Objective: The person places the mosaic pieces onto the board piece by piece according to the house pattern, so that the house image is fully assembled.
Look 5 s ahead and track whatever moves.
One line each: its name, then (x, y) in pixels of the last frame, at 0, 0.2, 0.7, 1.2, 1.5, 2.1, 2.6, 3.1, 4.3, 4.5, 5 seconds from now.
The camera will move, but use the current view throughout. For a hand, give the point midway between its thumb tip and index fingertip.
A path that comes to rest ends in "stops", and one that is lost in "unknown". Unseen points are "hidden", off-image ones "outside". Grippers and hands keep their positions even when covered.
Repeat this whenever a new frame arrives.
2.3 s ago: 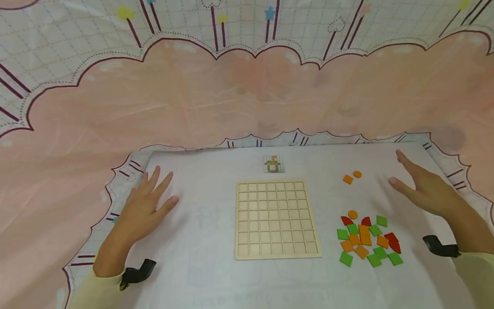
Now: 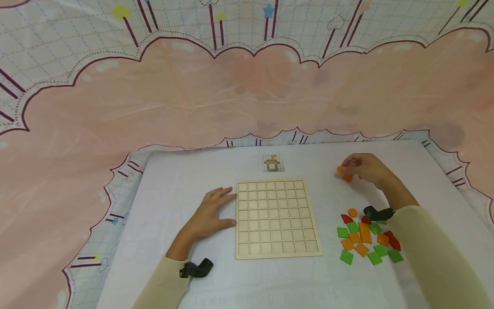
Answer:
orange round mosaic piece: (340, 170) (324, 172) (294, 179) (280, 183) stops
orange round mosaic piece: (353, 212) (353, 212) (353, 212) (353, 212) (353, 212) (353, 212) (353, 212) (353, 212) (353, 212) (351, 211) (305, 192)
right hand: (335, 168) (320, 170) (290, 177) (275, 181) (275, 182) (275, 183) (276, 184) (297, 181) (345, 211) (343, 209) (300, 188)

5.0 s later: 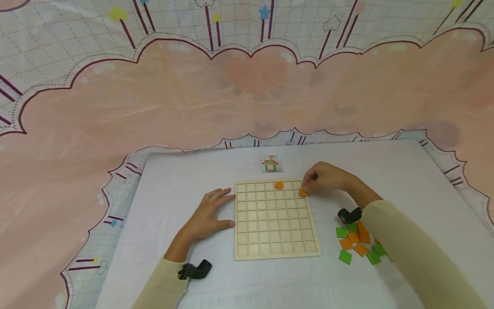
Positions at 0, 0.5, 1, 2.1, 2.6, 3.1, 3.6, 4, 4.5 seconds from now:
orange round mosaic piece: (303, 192) (274, 183) (269, 186) stops
orange square mosaic piece: (346, 177) (346, 177) (346, 177) (346, 177) (346, 177) (346, 177) (346, 178) (343, 179) (307, 180)
right hand: (298, 189) (269, 181) (264, 184) (267, 185) (288, 177) (329, 170) (341, 178) (337, 179) (303, 179)

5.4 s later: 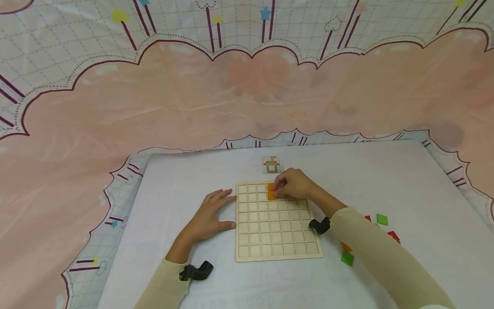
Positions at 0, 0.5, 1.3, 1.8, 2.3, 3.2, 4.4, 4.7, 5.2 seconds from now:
red quarter-circle mosaic piece: (347, 220) (347, 220) (347, 220) (347, 220) (346, 220) (306, 204) (283, 205) stops
right hand: (267, 193) (268, 194) (329, 195) (339, 217) (339, 219) (300, 203) (276, 202) (282, 201) (334, 202)

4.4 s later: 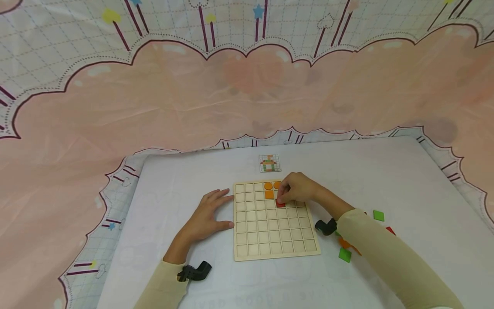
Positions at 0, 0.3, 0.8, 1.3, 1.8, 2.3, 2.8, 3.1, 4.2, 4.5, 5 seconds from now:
green square mosaic piece: (378, 215) (378, 215) (378, 215) (378, 215) (377, 213) (356, 204) (308, 198) (288, 201) (271, 204) stops
right hand: (273, 200) (279, 199) (331, 199) (371, 216) (372, 216) (351, 206) (305, 200) (284, 202) (267, 204) (268, 204) (280, 203)

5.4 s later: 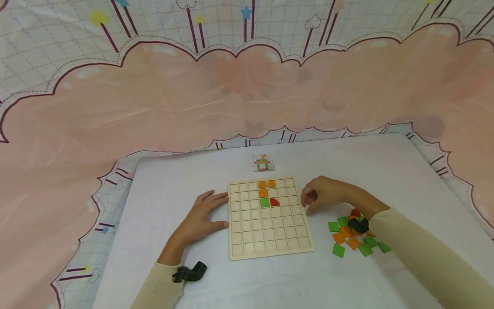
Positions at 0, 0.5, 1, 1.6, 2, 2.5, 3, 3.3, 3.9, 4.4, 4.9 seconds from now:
green square mosaic piece: (333, 227) (333, 226) (319, 204) (293, 199) (264, 201) (255, 206) stops
right hand: (300, 210) (322, 223) (312, 204) (283, 195) (256, 197) (246, 202) (246, 202) (247, 202) (248, 202) (265, 197) (317, 198)

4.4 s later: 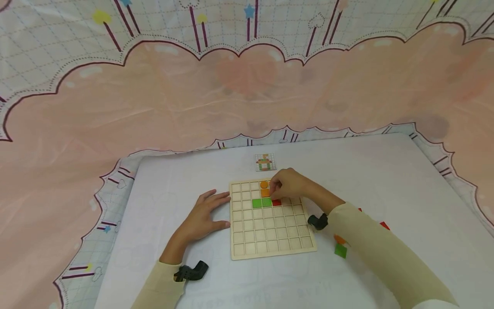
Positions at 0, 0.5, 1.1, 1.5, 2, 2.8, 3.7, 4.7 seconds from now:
red quarter-circle mosaic piece: (358, 212) (358, 212) (359, 213) (359, 211) (329, 198) (278, 196) (250, 201) (247, 205)
right hand: (267, 197) (320, 198) (352, 214) (351, 211) (321, 201) (273, 195) (245, 197) (243, 202)

